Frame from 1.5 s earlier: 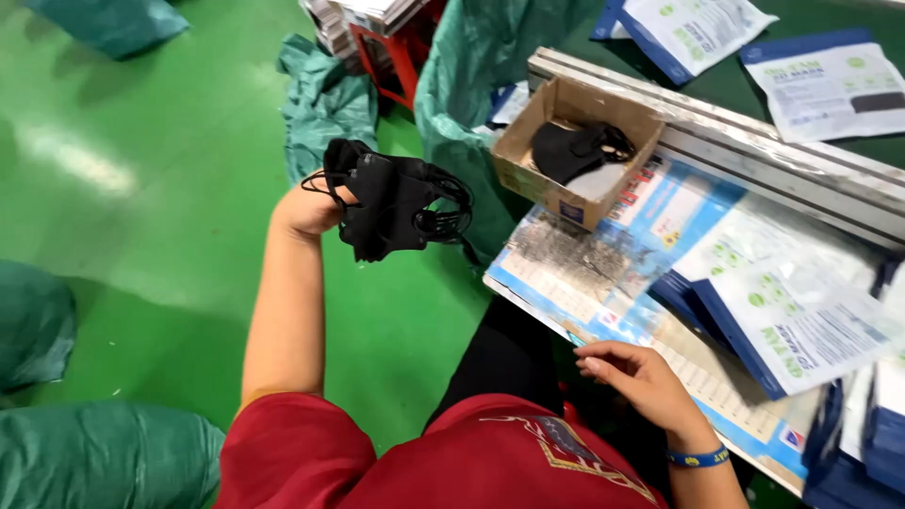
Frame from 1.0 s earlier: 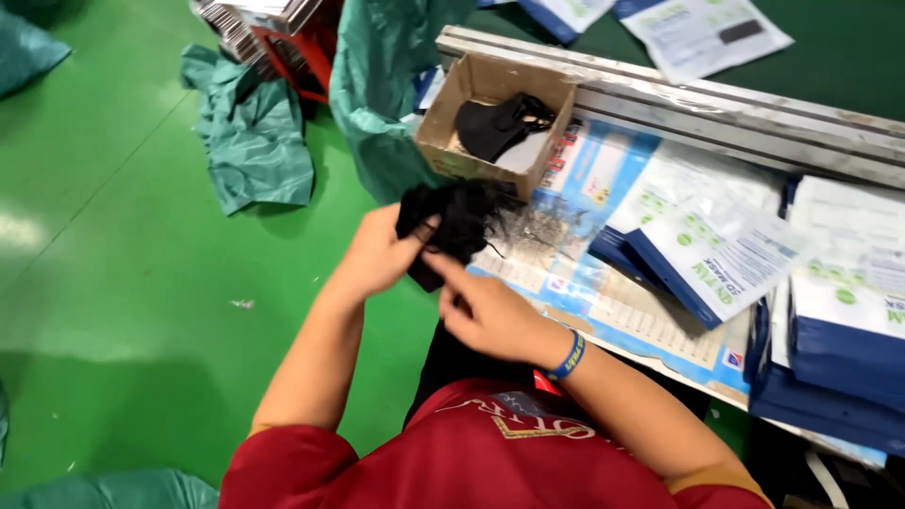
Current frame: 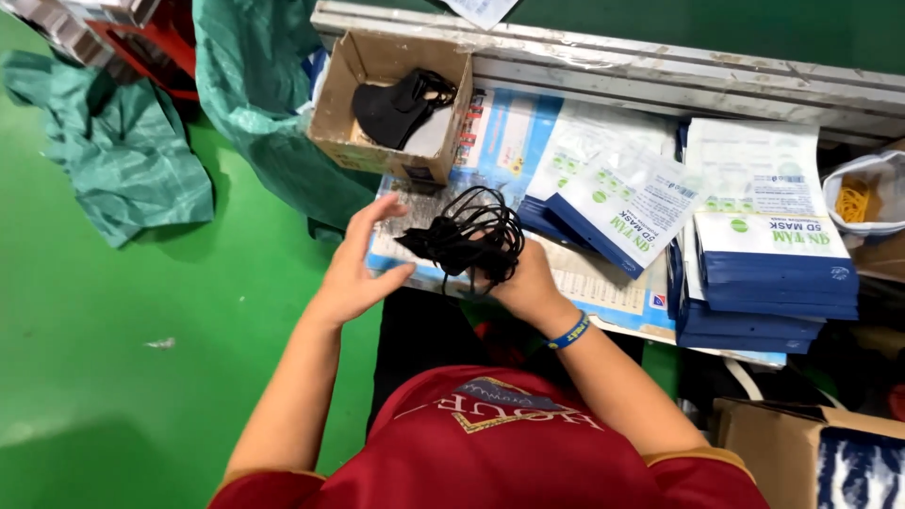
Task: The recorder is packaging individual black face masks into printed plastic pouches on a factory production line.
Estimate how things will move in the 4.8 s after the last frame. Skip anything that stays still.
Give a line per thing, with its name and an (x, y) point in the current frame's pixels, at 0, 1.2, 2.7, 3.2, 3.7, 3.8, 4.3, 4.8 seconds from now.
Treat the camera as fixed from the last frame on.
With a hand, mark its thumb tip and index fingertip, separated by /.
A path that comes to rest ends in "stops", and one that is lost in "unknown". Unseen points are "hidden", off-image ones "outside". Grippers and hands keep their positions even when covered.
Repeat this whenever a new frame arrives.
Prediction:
bunch of black face masks: (464, 240) (535, 281) (538, 251) (514, 238) hidden hidden hidden hidden
white and blue printed pouch: (625, 209) (627, 191) (641, 208) (585, 218) (538, 373) (553, 354) (573, 327) (540, 95)
left hand: (409, 263)/(386, 193) (527, 275)/(523, 253) (532, 229)/(536, 216) (538, 254)/(549, 234) (536, 401)/(556, 389) (536, 392)/(552, 386) (555, 304)/(547, 293) (479, 80)/(474, 106)
right hand: (473, 274)/(469, 248) (596, 257)/(591, 244) (581, 230)/(577, 209) (544, 265)/(549, 218) (535, 391)/(523, 345) (545, 357)/(537, 326) (591, 304)/(601, 309) (706, 157)/(716, 126)

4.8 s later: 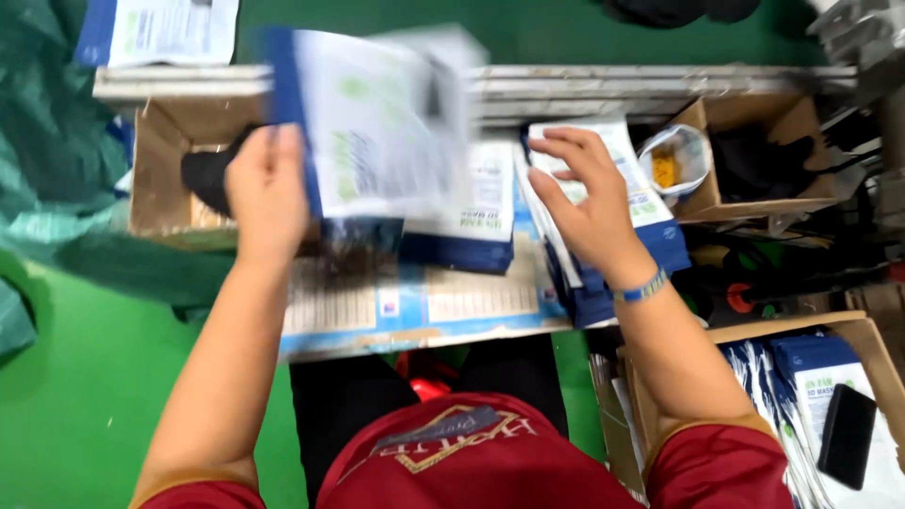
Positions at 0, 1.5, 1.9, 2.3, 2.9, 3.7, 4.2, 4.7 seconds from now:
white and blue printed pouch: (371, 124) outside stops
left hand: (294, 130)/(299, 156) (363, 258)/(352, 235) stops
right hand: (539, 172)/(539, 139) (476, 6)/outside (475, 9)/outside (474, 10)/outside (475, 10)/outside (474, 10)/(492, 2) (470, 11)/(487, 5) outside

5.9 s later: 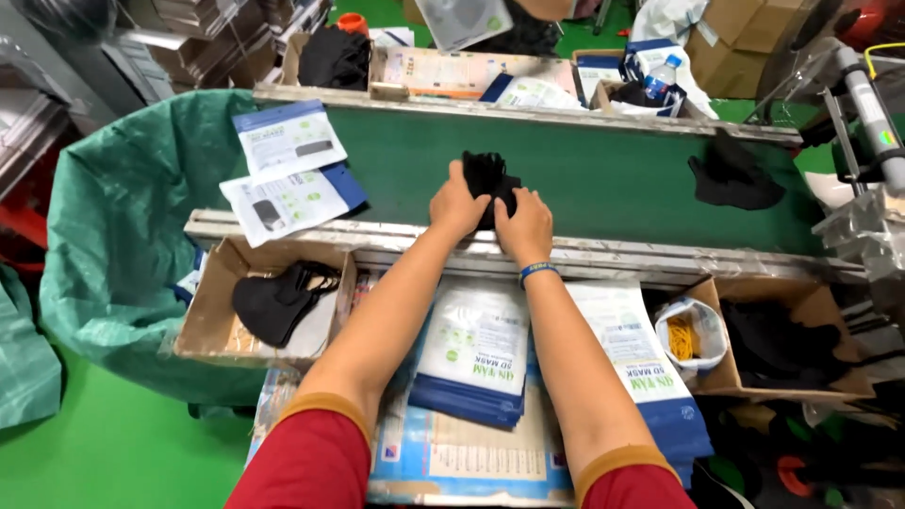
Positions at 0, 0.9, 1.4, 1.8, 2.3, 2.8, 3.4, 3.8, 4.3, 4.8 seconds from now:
bunch of black face masks: (489, 184) (378, 474) (415, 457) outside outside outside outside hidden hidden hidden
white and blue printed pouch: (475, 346) (475, 346) (475, 346) (475, 346) (482, 360) (477, 380) (484, 439) (474, 493) outside outside
left hand: (489, 198)/(459, 170) (393, 447)/(387, 393) (412, 459)/(415, 415) (353, 483)/(339, 491) (459, 501)/(469, 422) (426, 493)/(439, 463) (420, 438)/(419, 420) (426, 494)/(456, 483) outside (455, 504)/(445, 497)
right hand: (497, 201)/(517, 189) (419, 425)/(434, 409) (427, 467)/(425, 438) (488, 419)/(483, 400) (486, 421)/(484, 410) (460, 423)/(447, 408) (414, 469)/(413, 425) outside outside (516, 499)/(503, 484)

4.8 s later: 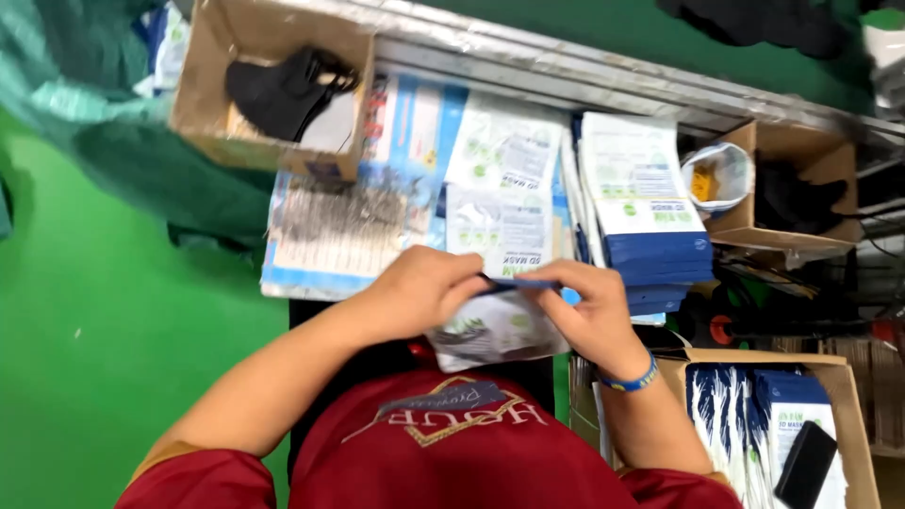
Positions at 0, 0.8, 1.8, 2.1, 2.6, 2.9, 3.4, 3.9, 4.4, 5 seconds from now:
white and blue printed pouch: (498, 320) outside outside outside outside outside hidden hidden hidden hidden
bunch of black face masks: (742, 20) outside outside outside outside (485, 79) (385, 265) (411, 266) (303, 355) (306, 276)
left hand: (484, 289)/(473, 284) (438, 29)/(441, 12) outside outside outside (477, 136)/(425, 19) (388, 276)/(387, 219) (390, 276)/(392, 235) (326, 297)/(364, 274) (281, 244)/(304, 221)
right hand: (544, 286)/(532, 273) outside outside outside outside (515, 127)/(504, 107) (411, 251)/(434, 227) (425, 279)/(436, 248) (509, 297)/(494, 275) (509, 306)/(503, 292)

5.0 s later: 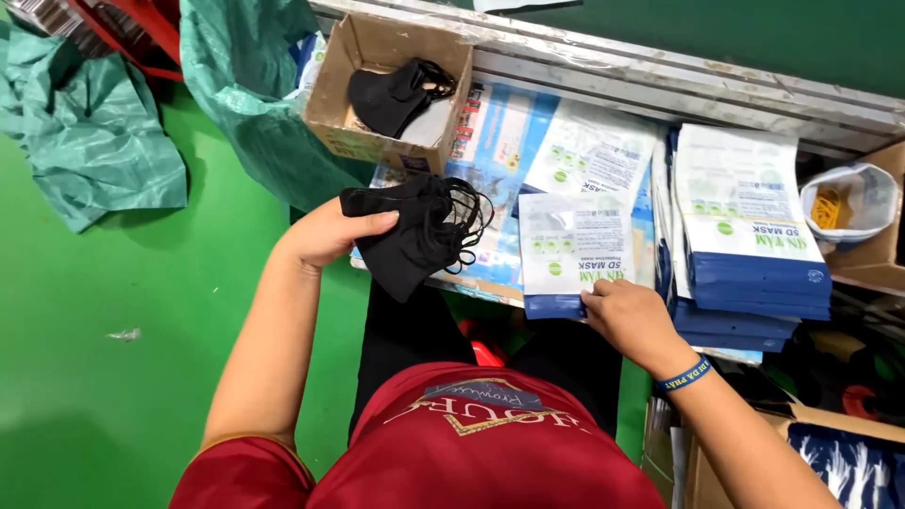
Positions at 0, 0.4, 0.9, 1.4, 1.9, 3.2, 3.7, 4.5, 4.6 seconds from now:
bunch of black face masks: (413, 233) (517, 339) (523, 337) (475, 260) (469, 259) hidden hidden hidden hidden
white and blue printed pouch: (574, 254) (568, 234) (557, 210) (600, 241) (568, 253) (525, 337) outside stops
left hand: (391, 219)/(412, 204) (508, 336)/(515, 311) (505, 337)/(513, 317) (474, 242)/(474, 224) (488, 277)/(500, 252) (531, 313)/(512, 309) (493, 121)/(488, 84) (457, 217)/(455, 194) (462, 211)/(460, 192)
right hand: (590, 315)/(585, 300) (532, 270)/(544, 257) (544, 240)/(534, 221) (536, 258)/(539, 226) (509, 284)/(527, 231) (588, 327)/(573, 312) (611, 304)/(612, 282) outside outside

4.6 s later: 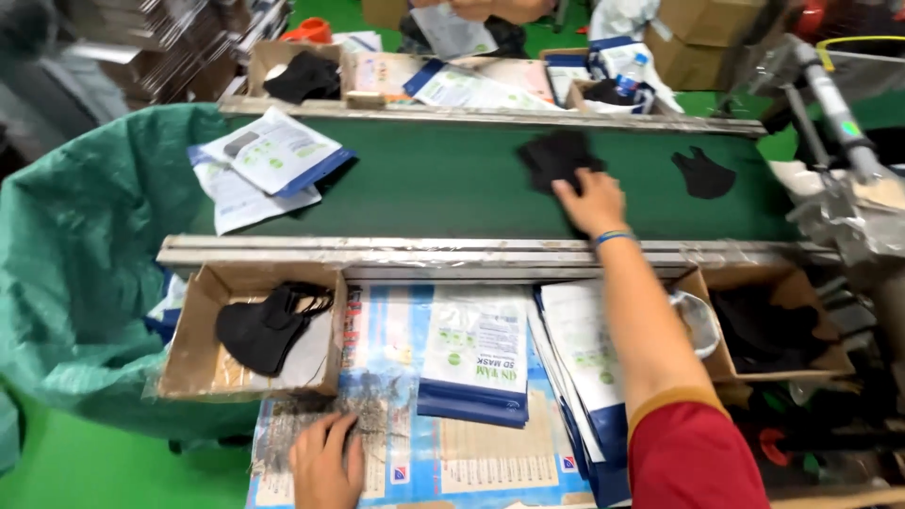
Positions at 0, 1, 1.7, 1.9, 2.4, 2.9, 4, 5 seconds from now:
bunch of black face masks: (560, 160) (453, 252) outside outside outside outside outside outside
left hand: (359, 436)/(353, 416) (455, 270)/(416, 208) (393, 488)/(394, 436) (422, 477)/(421, 458) (379, 461)/(380, 452) (401, 497)/(379, 467) outside/(445, 508) outside/(488, 484)
right hand: (557, 186)/(580, 171) (500, 241)/(494, 214) (452, 507)/(440, 466) outside/(437, 486) (459, 454)/(438, 442) (469, 473)/(450, 458) outside/(452, 489) (495, 416)/(494, 406)

